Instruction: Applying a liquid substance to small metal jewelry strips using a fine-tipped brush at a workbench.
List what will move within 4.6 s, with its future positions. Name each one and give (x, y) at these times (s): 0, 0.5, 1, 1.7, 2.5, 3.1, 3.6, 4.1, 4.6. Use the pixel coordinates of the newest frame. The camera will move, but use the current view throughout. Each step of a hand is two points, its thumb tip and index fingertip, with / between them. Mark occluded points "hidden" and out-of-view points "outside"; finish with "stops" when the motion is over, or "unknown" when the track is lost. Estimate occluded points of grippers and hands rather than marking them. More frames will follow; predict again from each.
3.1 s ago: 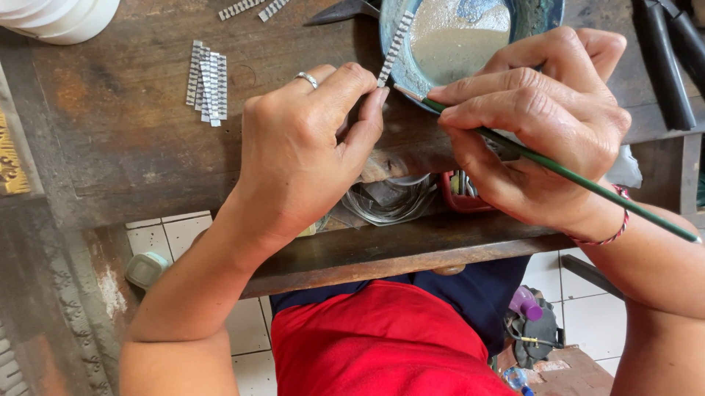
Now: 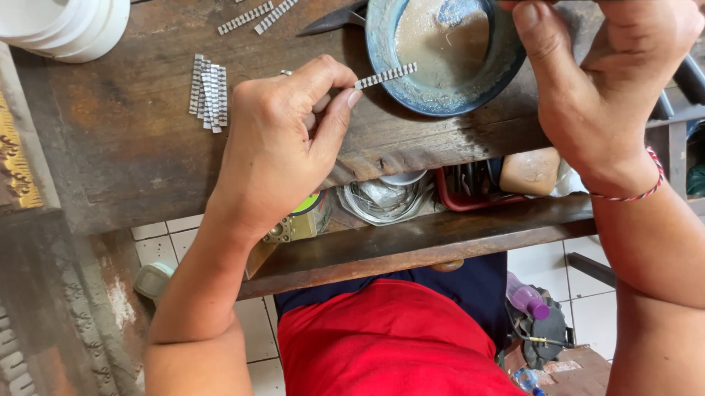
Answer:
fine-tipped green brush: hidden hidden outside (575, 64) (561, 91) (556, 90) (556, 91) (554, 93) (551, 94)

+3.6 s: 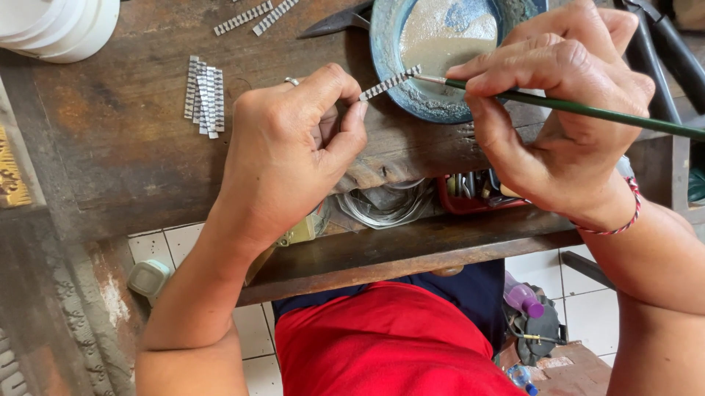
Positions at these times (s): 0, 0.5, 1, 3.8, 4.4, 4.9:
fine-tipped green brush: (571, 107) (567, 109) (565, 110) (612, 29) (568, 114) (566, 114)
right hand: (482, 79)/(481, 92) (481, 81)/(479, 96) (483, 80)/(481, 99) (541, 31)/(571, 27) (484, 84)/(499, 100) (480, 81)/(492, 97)

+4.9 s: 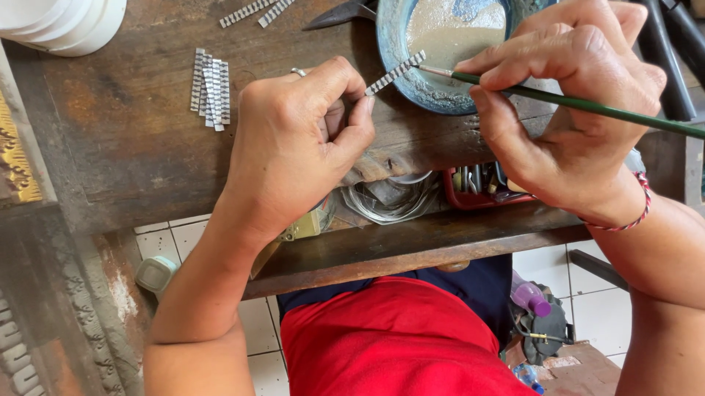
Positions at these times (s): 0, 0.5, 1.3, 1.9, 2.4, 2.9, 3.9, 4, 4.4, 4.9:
fine-tipped green brush: (573, 102) (570, 102) (569, 105) (567, 105) (564, 27) (583, 16) outside (630, 1) (604, 61) outside
right hand: (486, 71)/(498, 87) (484, 72)/(496, 88) (485, 72)/(497, 88) (488, 72)/(496, 88) (556, 42)/(522, 24) unknown

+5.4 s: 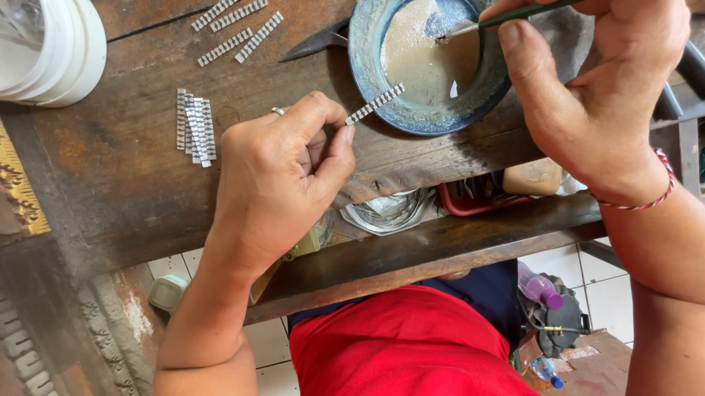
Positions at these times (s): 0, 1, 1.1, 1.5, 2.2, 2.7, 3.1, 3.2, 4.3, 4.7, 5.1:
fine-tipped green brush: (551, 6) (571, 6) (571, 7) (553, 9) (560, 8) (581, 104) (575, 110) (574, 110) (570, 124) (568, 124) (564, 123)
left hand: (343, 126)/(342, 138) (343, 129)/(340, 143) (342, 129)/(339, 143) (342, 129)/(338, 142) (342, 128)/(338, 142) (340, 133)/(334, 150) (340, 133)/(334, 150) (340, 133)/(334, 150) (334, 137)/(328, 154) stops
right hand: (510, 15)/(520, 10) (505, 14)/(519, 25) (506, 14)/(521, 26) (511, 17)/(522, 18) (520, 12)/(533, 7) (483, 94)/(498, 106) (481, 89)/(494, 110) (479, 88)/(492, 109) (472, 98)/(478, 115) (471, 102)/(485, 114) (472, 107)/(484, 111)

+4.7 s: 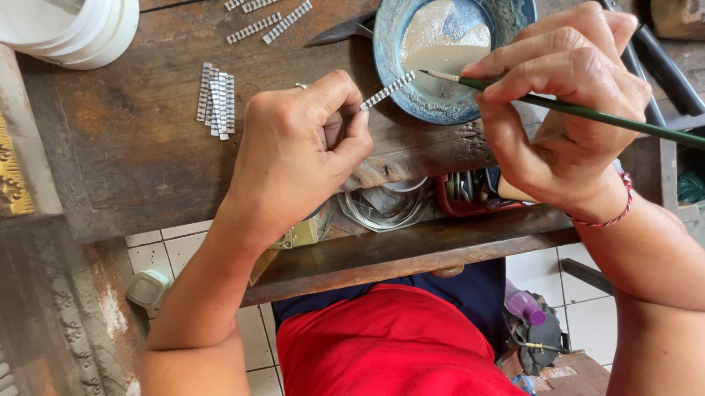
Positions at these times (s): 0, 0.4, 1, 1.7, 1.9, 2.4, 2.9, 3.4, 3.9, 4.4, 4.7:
fine-tipped green brush: (573, 109) (569, 108) (586, 81) (594, 25) (593, 25) (557, 103) (542, 136) (537, 141) (541, 150) stops
right hand: (487, 86)/(498, 99) (487, 91)/(498, 96) (506, 76)/(532, 69) (523, 25)/(551, 28) (518, 24)/(543, 30) (486, 86)/(492, 94) (458, 105)/(469, 115) (449, 103)/(459, 113) (456, 108)/(466, 120) (452, 113)/(456, 120) (450, 110)/(457, 119)

